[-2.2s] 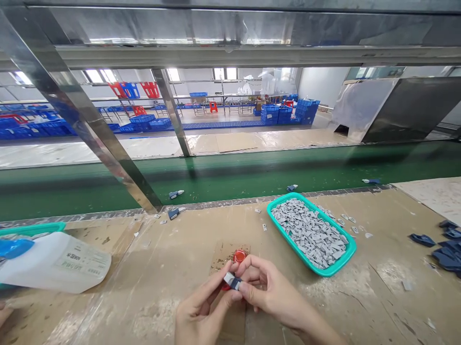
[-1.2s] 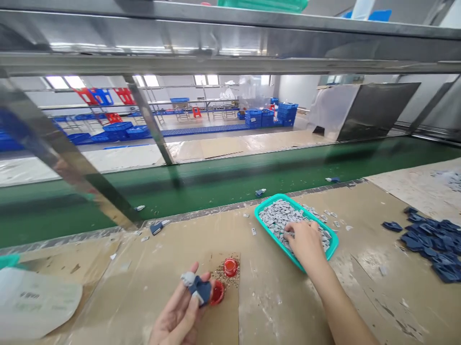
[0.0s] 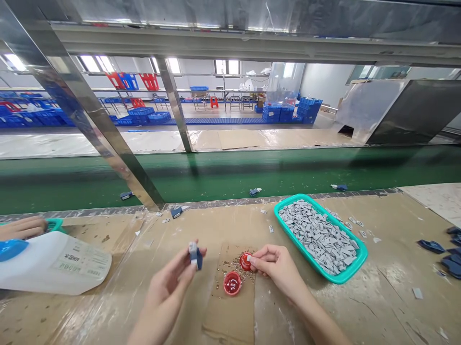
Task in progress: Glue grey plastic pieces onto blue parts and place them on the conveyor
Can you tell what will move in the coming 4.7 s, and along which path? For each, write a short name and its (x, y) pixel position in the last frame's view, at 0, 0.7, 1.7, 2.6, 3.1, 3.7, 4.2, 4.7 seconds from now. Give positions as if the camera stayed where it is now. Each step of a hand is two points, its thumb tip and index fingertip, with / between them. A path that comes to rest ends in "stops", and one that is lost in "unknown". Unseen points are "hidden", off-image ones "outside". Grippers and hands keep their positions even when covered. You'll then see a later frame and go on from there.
blue part with grey tip: (196, 255) (187, 186) stops
blue part with grey tip: (254, 192) (246, 189) (278, 269) (298, 265) (235, 239) (211, 218) (189, 199) (189, 199)
blue part with grey tip: (339, 187) (339, 187) (339, 187) (339, 187) (339, 187) (339, 187) (280, 180) (251, 243)
small grey plastic piece: (249, 258) (255, 255) (263, 269) (262, 275) (211, 245) hidden hidden hidden
small grey plastic piece: hidden hidden hidden hidden hidden (291, 226) (260, 250) (253, 255)
left hand: (200, 264)/(197, 242) (246, 187)/(244, 183) (259, 275)/(251, 258) (270, 279)/(253, 247) (219, 244)/(213, 228) (235, 191)/(235, 183) (263, 187)/(262, 183) (219, 246)/(216, 229)
right hand: (249, 256)/(253, 263) (257, 252)/(258, 256) (270, 269)/(267, 271) (270, 277)/(271, 280) (313, 235)/(309, 233) (296, 228)/(288, 232) (261, 248)/(263, 253) (251, 254)/(255, 258)

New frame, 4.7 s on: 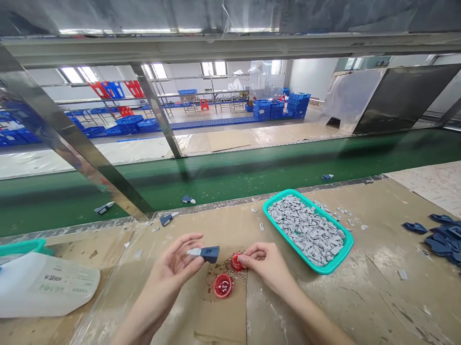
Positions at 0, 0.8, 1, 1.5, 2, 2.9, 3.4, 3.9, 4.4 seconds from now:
blue part with grey tip: (205, 253) (210, 296) (217, 294) (231, 291) (232, 248) (227, 179) (86, 226) stops
blue part with grey tip: (328, 177) (328, 177) (328, 177) (328, 177) (328, 177) (328, 177) (328, 177) (253, 186) hidden
small grey plastic piece: (240, 258) (237, 277) (235, 288) (239, 294) (216, 258) hidden hidden hidden hidden
small grey plastic piece: hidden hidden hidden hidden hidden (256, 249) (242, 258) (244, 255) (239, 262)
left hand: (201, 254)/(199, 236) (220, 293)/(214, 278) (223, 293)/(218, 279) (236, 297)/(230, 279) (224, 262)/(217, 237) (217, 194)/(216, 186) (225, 191)/(223, 186) (259, 188)/(257, 183) (212, 229)/(214, 217)
right hand: (237, 257)/(243, 261) (240, 274)/(242, 279) (237, 286)/(241, 289) (237, 292)/(243, 280) (294, 225)/(288, 223) (256, 248)/(259, 252) (243, 255)/(244, 261) (245, 253)/(247, 259) (238, 259)/(241, 265)

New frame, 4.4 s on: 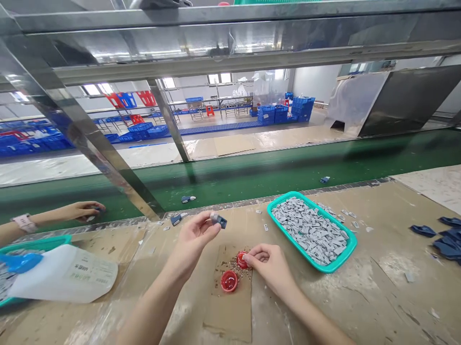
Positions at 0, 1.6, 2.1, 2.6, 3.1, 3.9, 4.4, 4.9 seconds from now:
blue part with grey tip: (218, 220) (249, 255) (217, 264) (187, 272) (191, 237) (197, 198) stops
blue part with grey tip: (325, 179) (325, 179) (325, 179) (325, 179) (325, 179) (257, 188) (209, 244) (220, 292)
small grey plastic piece: (244, 257) (236, 277) (206, 275) (178, 274) hidden hidden hidden hidden
small grey plastic piece: hidden hidden hidden hidden (249, 255) (243, 253) (247, 253) (236, 281)
left hand: (219, 224)/(221, 214) (245, 282)/(235, 259) unknown
right hand: (243, 253)/(247, 260) (266, 245)/(265, 251) (304, 224)/(310, 224) (300, 221)/(299, 221) (249, 254)/(251, 252) (242, 251)/(248, 254) (251, 253)/(250, 258) (238, 278)/(243, 283)

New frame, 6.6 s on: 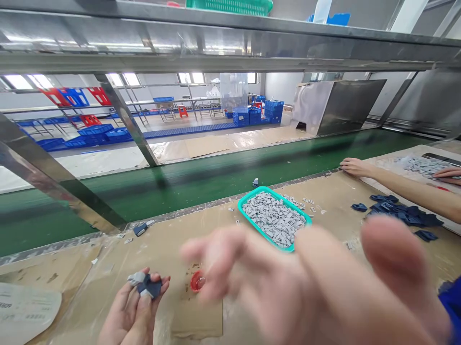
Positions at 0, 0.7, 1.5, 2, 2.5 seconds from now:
blue part with grey tip: (146, 284) (193, 192) (170, 197) stops
blue part with grey tip: (255, 182) (255, 182) (197, 181) (173, 231) (137, 301)
small grey plastic piece: hidden hidden (233, 237) (211, 257) (211, 258)
left hand: (152, 282)/(145, 268) (194, 198)/(196, 191) (208, 198)/(207, 192) unknown
right hand: (340, 204)/(265, 243) (250, 204)/(252, 205) (233, 237)/(235, 240) (209, 257)/(217, 260) (208, 258)/(217, 260)

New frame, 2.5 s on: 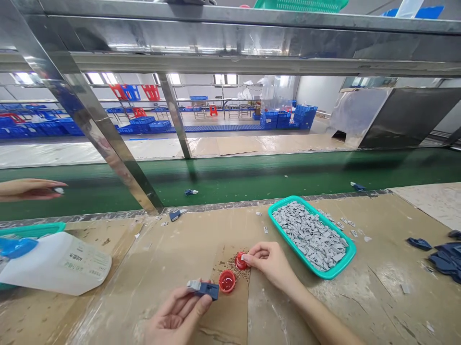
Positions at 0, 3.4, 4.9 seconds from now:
blue part with grey tip: (204, 288) (198, 289) (186, 200)
blue part with grey tip: (357, 186) (357, 186) (274, 185)
small grey plastic piece: (243, 257) (200, 286) hidden
left hand: (215, 295)/(201, 288) (204, 282)/(194, 268) (275, 185)/(271, 183)
right hand: (242, 256)/(249, 260) (244, 252)/(262, 251) (280, 229)/(286, 234)

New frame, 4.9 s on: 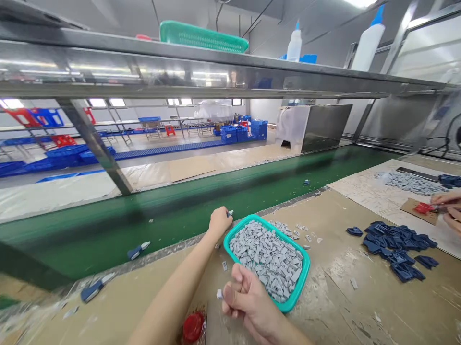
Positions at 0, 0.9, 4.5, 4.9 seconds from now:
small grey plastic piece: (220, 293) (188, 342) hidden hidden
left hand: (234, 211)/(231, 208) outside unknown
right hand: (227, 284)/(240, 282) (189, 339)/(220, 318) (188, 334)/(199, 337) (183, 339)/(197, 338)

